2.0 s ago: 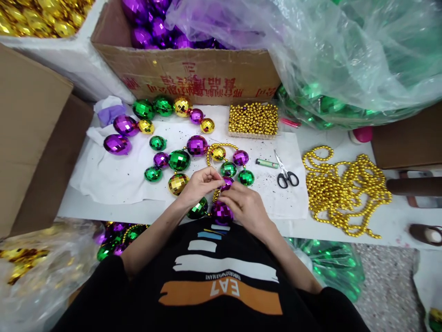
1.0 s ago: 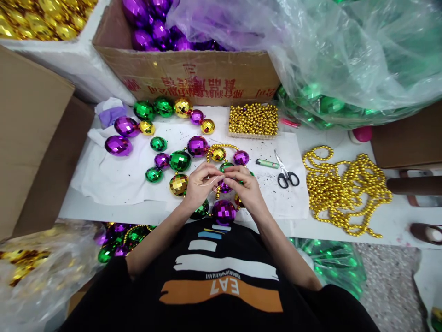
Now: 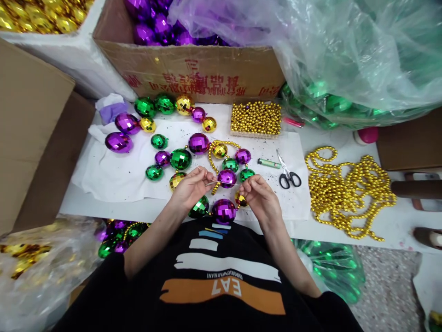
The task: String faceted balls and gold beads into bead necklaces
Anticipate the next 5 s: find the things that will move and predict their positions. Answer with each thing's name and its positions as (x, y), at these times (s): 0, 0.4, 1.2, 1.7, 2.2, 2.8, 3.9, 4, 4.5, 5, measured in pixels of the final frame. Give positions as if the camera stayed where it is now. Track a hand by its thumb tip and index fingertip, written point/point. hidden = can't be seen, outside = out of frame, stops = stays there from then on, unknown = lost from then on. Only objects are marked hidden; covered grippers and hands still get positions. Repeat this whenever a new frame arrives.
black-handled scissors: (287, 172) (287, 172) (287, 172) (287, 172) (287, 172) hidden (267, 217) (264, 215) (252, 205) (251, 203)
left hand: (209, 170)/(203, 176) (211, 171)/(204, 176) (236, 175)/(231, 173) (235, 162)/(236, 162) (226, 165)/(228, 158) (229, 176)/(229, 179) (228, 175)/(221, 183) (229, 177)/(222, 185) (230, 182)/(223, 190) (230, 181)/(223, 189)
right hand: (251, 180)/(253, 185) (252, 182)/(256, 187) (228, 163)/(229, 170) (228, 166)/(229, 169) (234, 164)/(235, 169) (270, 158)/(265, 157) (258, 222)/(252, 207) (255, 218)/(249, 204) (250, 209)/(241, 200) (250, 205)/(240, 199)

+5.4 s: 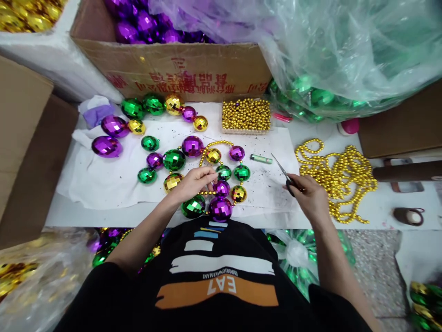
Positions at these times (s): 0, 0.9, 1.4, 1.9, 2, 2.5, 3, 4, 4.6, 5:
black-handled scissors: (287, 178) (289, 189) stops
green lighter: (261, 159) (259, 160) (274, 174) (254, 186) (251, 184) (253, 182) (255, 179) (247, 177) stops
left hand: (219, 175)/(215, 184) (220, 189)/(222, 187) (217, 186)/(211, 194) (225, 170)/(226, 170) (226, 170)/(226, 167) (232, 171)/(233, 171) (235, 173)/(236, 170) stops
right hand: (285, 185)/(282, 176) (266, 165)/(263, 157) (269, 181)/(269, 173) (249, 185)/(246, 184) (243, 188)/(242, 183) (249, 178)/(244, 181) (251, 179)/(250, 178) (246, 171)/(248, 179) (243, 172)/(245, 181) (246, 174)/(247, 184)

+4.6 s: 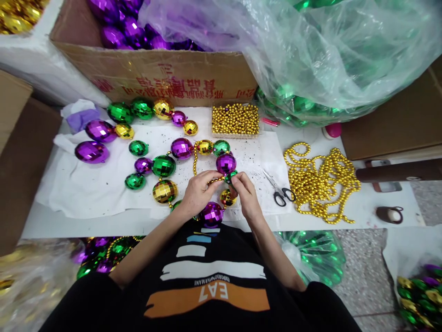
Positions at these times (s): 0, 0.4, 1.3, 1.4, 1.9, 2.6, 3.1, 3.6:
necklace of purple, green and gold faceted balls: (196, 178) (196, 179) (197, 178) (198, 178) (197, 178) (194, 186) (197, 201) (228, 198)
green lighter: (231, 182) (233, 183) (233, 179) (233, 179) (262, 180) (265, 175) stops
left hand: (222, 179)/(225, 178) (223, 180)/(226, 177) (223, 181)/(226, 179) (223, 181)/(225, 179) (221, 179)/(221, 176) (199, 176)/(201, 182) (177, 189)/(177, 186) unknown
right hand: (232, 176)/(234, 185) (235, 179)/(236, 188) (234, 176)/(236, 183) (234, 175)/(236, 182) (271, 172)/(259, 178) (211, 172)/(207, 152) (218, 162)/(201, 157) unknown

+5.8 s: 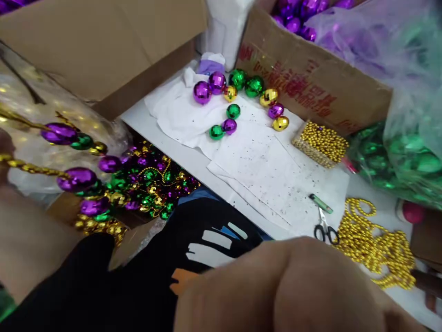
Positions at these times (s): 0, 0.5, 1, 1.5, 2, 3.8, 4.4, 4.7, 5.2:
necklace of purple, green and gold faceted balls: hidden hidden (100, 176) (142, 176) (149, 176) hidden hidden hidden hidden
long strand of small gold beads: (373, 244) (373, 244) (373, 244) (373, 244) (373, 244) (377, 241) (441, 266) hidden (441, 268)

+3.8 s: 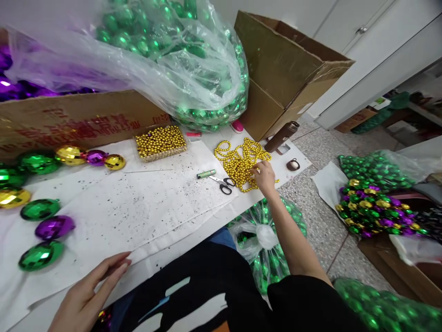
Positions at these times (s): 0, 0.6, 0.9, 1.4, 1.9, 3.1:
black-handled scissors: (223, 184) (223, 184) (223, 184) (223, 184) (220, 185) (217, 242)
long strand of small gold beads: (243, 163) (249, 164) (269, 183) (239, 191) (243, 180) (234, 183)
left hand: (122, 270)/(125, 256) (142, 245)/(148, 233) (215, 166)/(218, 152) (190, 234)/(187, 239) (196, 224)/(194, 229) (187, 210)/(186, 214)
right hand: (253, 167)/(251, 169) (284, 108)/(284, 117) (306, 14)/(320, 49) (337, 167)/(337, 180) (227, 187)/(222, 186) (221, 245)/(213, 248)

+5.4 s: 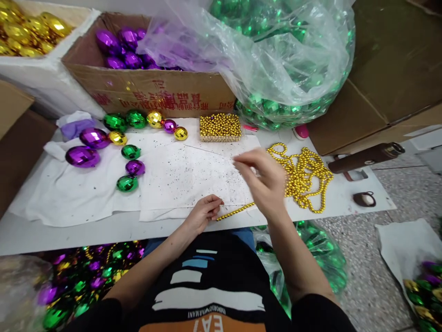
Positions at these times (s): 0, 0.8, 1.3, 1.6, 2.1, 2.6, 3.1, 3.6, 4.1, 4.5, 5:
long strand of small gold beads: (301, 177) (284, 169) (299, 170) (302, 171) (297, 172) (297, 172) (298, 171) (301, 172) (305, 171) (302, 171) (299, 172)
left hand: (223, 200)/(222, 205) (219, 164)/(217, 170) (233, 167)/(231, 174) (231, 171)/(228, 177) (228, 174)/(226, 180) (229, 175)/(226, 180) (228, 171)/(229, 176) (227, 176)/(232, 178) (241, 171)/(235, 173) (233, 169)/(230, 172) (230, 171)/(230, 173)
right hand: (232, 163)/(226, 160) (271, 131)/(266, 135) (237, 161)/(239, 164) (251, 163)/(247, 164) (235, 173)/(234, 176) (233, 175)/(232, 176) (243, 170)/(242, 177) (238, 178)/(232, 180) (240, 168)/(237, 174) (236, 173)/(230, 175) (233, 172)/(229, 176)

